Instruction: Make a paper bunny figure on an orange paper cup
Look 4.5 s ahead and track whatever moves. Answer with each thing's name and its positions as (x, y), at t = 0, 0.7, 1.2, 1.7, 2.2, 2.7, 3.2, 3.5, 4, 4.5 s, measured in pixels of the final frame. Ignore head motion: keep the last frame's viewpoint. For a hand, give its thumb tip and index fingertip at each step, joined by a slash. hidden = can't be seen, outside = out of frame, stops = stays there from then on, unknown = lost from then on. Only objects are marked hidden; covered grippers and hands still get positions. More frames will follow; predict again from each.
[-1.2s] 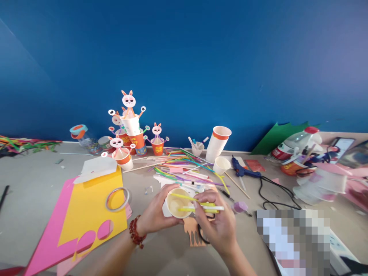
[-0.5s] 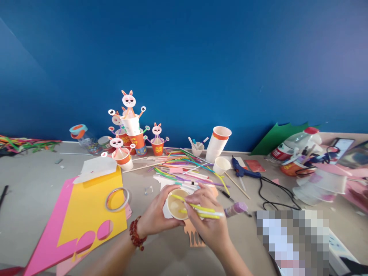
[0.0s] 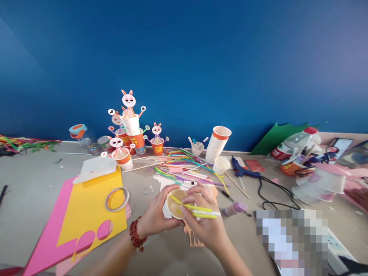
bundle of yellow and white straws: (197, 209) (199, 213) (207, 211) (207, 211) (206, 209) (193, 206) (198, 206) stops
orange cup with pink-armed paper bunny: (120, 154) (120, 154) (120, 154) (124, 153) (122, 154) (119, 157) (103, 155) (88, 155) (88, 155) (101, 153)
left hand: (184, 224)/(178, 188) (186, 223)/(180, 188) (130, 175)/(121, 169) (124, 157)/(109, 148) (128, 159)/(114, 149) (129, 163)/(102, 152) (112, 157)/(90, 150) (76, 157)/(89, 148) (74, 159)/(88, 150) (97, 155)/(97, 150)
right hand: (186, 205)/(182, 203) (183, 204)/(177, 202) (187, 201)/(180, 199) (186, 202)/(180, 200) (185, 200)/(180, 199) (178, 199)/(172, 198) (180, 200)/(175, 199) stops

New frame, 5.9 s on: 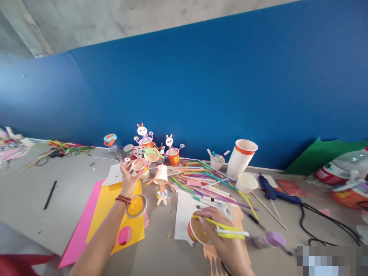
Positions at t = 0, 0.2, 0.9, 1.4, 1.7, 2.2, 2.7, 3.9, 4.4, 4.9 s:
orange paper cup: (198, 228) (197, 229) (201, 231) (202, 231) (201, 228) (192, 223) (173, 206) stops
bundle of yellow and white straws: (224, 229) (224, 228) (245, 238) (244, 236) (239, 231) (205, 202) (172, 178) stops
orange cup with green-armed paper bunny: (152, 155) (152, 155) (158, 149) (158, 148) (158, 148) (156, 149) (156, 149) (154, 146) stops
left hand: (144, 171)/(125, 160) (145, 172)/(136, 164) (155, 150)/(157, 153) (154, 147)/(155, 148) (155, 148)/(157, 148) (156, 149)/(157, 151) (157, 149)/(158, 151) (156, 148)/(158, 149) stops
right hand: (202, 218)/(196, 216) (202, 218)/(196, 217) (207, 220)/(200, 219) (207, 220)/(200, 220) (206, 217)/(199, 217) (191, 207)/(191, 201) (193, 175)/(192, 171) unknown

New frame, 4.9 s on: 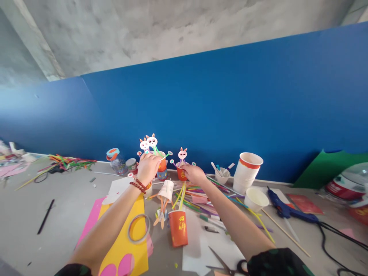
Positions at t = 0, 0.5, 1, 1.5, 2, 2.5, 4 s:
orange cup with green-armed paper bunny: (160, 161) (161, 161) (162, 159) (163, 161) (158, 152) (153, 149) (163, 162)
left hand: (160, 160)/(162, 161) (159, 160)/(162, 161) (161, 159)/(164, 160) (163, 160)/(164, 162) (157, 149)/(159, 150) (152, 148)/(153, 149) (165, 160)/(164, 163)
right hand: (182, 173)/(182, 168) (184, 171)/(181, 165) (168, 179)/(163, 175) (169, 179)/(165, 174) (168, 171)/(163, 169) (155, 175)/(156, 170) (226, 163)/(221, 160)

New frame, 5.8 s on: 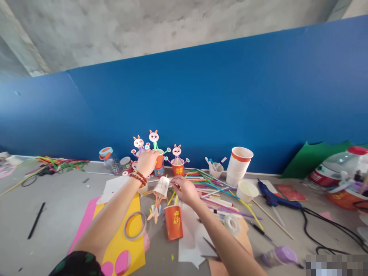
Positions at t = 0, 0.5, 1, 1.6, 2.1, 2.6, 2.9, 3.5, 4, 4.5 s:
orange paper cup: (174, 222) (174, 222) (174, 222) (174, 222) (174, 222) (174, 222) (174, 222) (165, 229) (172, 253) (174, 256)
white cup with paper bunny: (162, 189) (162, 189) (162, 189) (161, 188) (166, 187) (177, 202) (171, 204) (138, 188) (142, 184) (158, 184)
left hand: (156, 157)/(160, 156) (157, 156)/(158, 157) (158, 157)/(159, 155) (148, 200)/(153, 197) (162, 229)/(166, 229) (167, 209)/(157, 185) (169, 207)/(169, 189) (136, 192)/(134, 178) (138, 187)/(138, 174) (161, 193)/(155, 179)
right hand: (175, 185)/(170, 184) (175, 186)/(170, 185) (181, 191)/(176, 190) (165, 204)/(160, 199) (165, 188)/(163, 186) (202, 170)/(181, 192) (205, 174)/(183, 183) (176, 235)/(170, 237) (181, 247)/(175, 250) (163, 194)/(160, 187)

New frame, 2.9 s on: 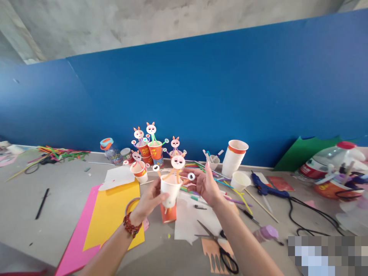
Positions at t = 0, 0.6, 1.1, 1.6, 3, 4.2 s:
orange paper cup: (168, 214) (163, 210) (170, 229) stops
white cup with paper bunny: (170, 189) (139, 175) (143, 171) (158, 171) (154, 137) (154, 137)
left hand: (168, 192)/(168, 177) (137, 178)/(135, 166) (139, 173)/(139, 163) (161, 180)/(155, 168) (160, 154)/(147, 151) (162, 170)/(158, 162)
right hand: (202, 164)/(181, 172) (173, 217)/(168, 218) (178, 226)/(172, 229) (162, 180)/(160, 174) (156, 134)/(156, 135) (183, 169)/(180, 166)

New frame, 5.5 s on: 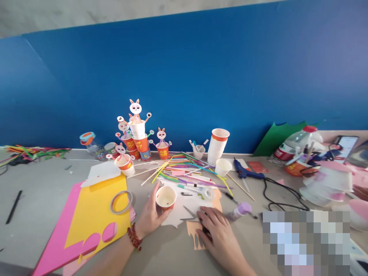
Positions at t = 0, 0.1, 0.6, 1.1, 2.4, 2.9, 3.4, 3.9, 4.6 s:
orange paper cup: (166, 199) (167, 201) (166, 198) (166, 198) (166, 198) (166, 198) (166, 198) (166, 197) (150, 179)
bundle of yellow and white straws: (159, 170) (159, 170) (159, 170) (159, 168) (188, 237) (192, 238) (198, 225) (199, 223) (197, 229)
left hand: (169, 208)/(159, 184) (169, 208)/(158, 184) (160, 170)/(160, 167) (164, 164)/(162, 164) (193, 224)/(189, 225) (196, 235)/(192, 237) (195, 240)/(191, 243) (171, 204)/(161, 178) (157, 183)/(145, 165)
right hand: (202, 228)/(199, 214) (202, 227)/(199, 214) (205, 223)/(199, 217) (206, 222)/(200, 218) (192, 212)/(196, 217) (194, 215)/(199, 221) (206, 206)/(208, 211) (206, 202)/(205, 204) (201, 210)/(203, 215)

